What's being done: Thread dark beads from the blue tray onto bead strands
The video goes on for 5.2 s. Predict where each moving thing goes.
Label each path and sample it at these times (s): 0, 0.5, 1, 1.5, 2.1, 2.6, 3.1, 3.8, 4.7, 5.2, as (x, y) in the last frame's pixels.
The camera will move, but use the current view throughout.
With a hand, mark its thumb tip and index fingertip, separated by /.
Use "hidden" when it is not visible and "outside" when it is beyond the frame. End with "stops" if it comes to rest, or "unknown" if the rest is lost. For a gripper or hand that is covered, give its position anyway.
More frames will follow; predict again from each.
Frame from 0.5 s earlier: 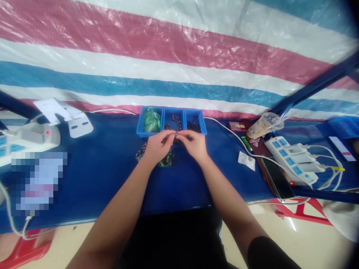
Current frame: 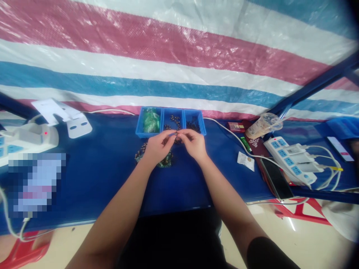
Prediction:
dark bead strand: (177, 133) (177, 134) (175, 132) (169, 131) (170, 132) (170, 133) (170, 133) (174, 133) stops
right hand: (179, 134)/(177, 133) (178, 133)/(177, 135) (181, 132)/(180, 130) (180, 143)/(179, 143) (180, 145)/(178, 145) (175, 144)/(174, 143) (176, 145)/(174, 144) (178, 136)/(177, 134) stops

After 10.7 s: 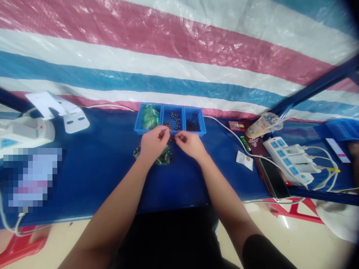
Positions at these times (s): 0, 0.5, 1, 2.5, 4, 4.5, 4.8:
left hand: (168, 131)/(168, 130) (165, 131)/(165, 130) (171, 135)/(173, 132) (172, 134)/(172, 132) (172, 134)/(173, 134) (172, 134)/(172, 136) (172, 135)/(173, 132)
right hand: (177, 139)/(175, 139) (176, 147)/(175, 143) (174, 137)/(174, 134) (175, 135)/(174, 131) stops

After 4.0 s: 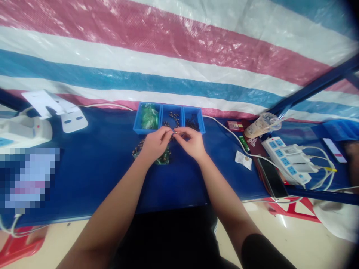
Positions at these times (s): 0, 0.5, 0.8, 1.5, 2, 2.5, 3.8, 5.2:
left hand: (171, 133)/(172, 134) (171, 133)/(172, 136) (172, 135)/(172, 132) (171, 134)/(172, 131) (173, 136)/(173, 132) (172, 134)/(172, 132) (166, 130)/(164, 127) (172, 134)/(173, 131)
right hand: (174, 135)/(174, 131) (174, 135)/(173, 131) (175, 134)/(175, 130) (175, 134)/(177, 131) (175, 134)/(174, 132) (175, 133)/(173, 131) (173, 141)/(175, 141) (176, 135)/(175, 135)

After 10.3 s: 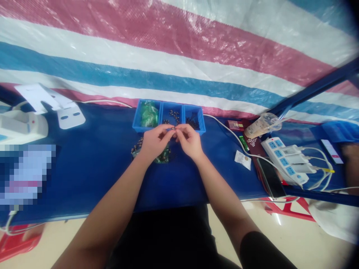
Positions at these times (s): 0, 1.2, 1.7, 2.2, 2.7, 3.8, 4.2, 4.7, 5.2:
dark bead strand: (174, 129) (176, 130) (175, 130) (174, 130) (174, 130) (160, 124) (164, 124) (167, 126) (173, 136)
left hand: (174, 132)/(173, 127) (174, 133)/(174, 127) (174, 132)/(174, 128) (172, 131)/(173, 129) (174, 133)/(175, 128) (164, 123)/(161, 119) (165, 125)/(163, 120) (165, 128)/(168, 124) (173, 140)/(173, 134)
right hand: (177, 131)/(176, 129) (178, 131)/(175, 130) (178, 131)/(176, 129) (176, 132)/(174, 132) (176, 130)/(175, 132) (178, 140)/(177, 141) (177, 142)/(176, 142) (176, 130)/(174, 130) (174, 135)/(174, 137)

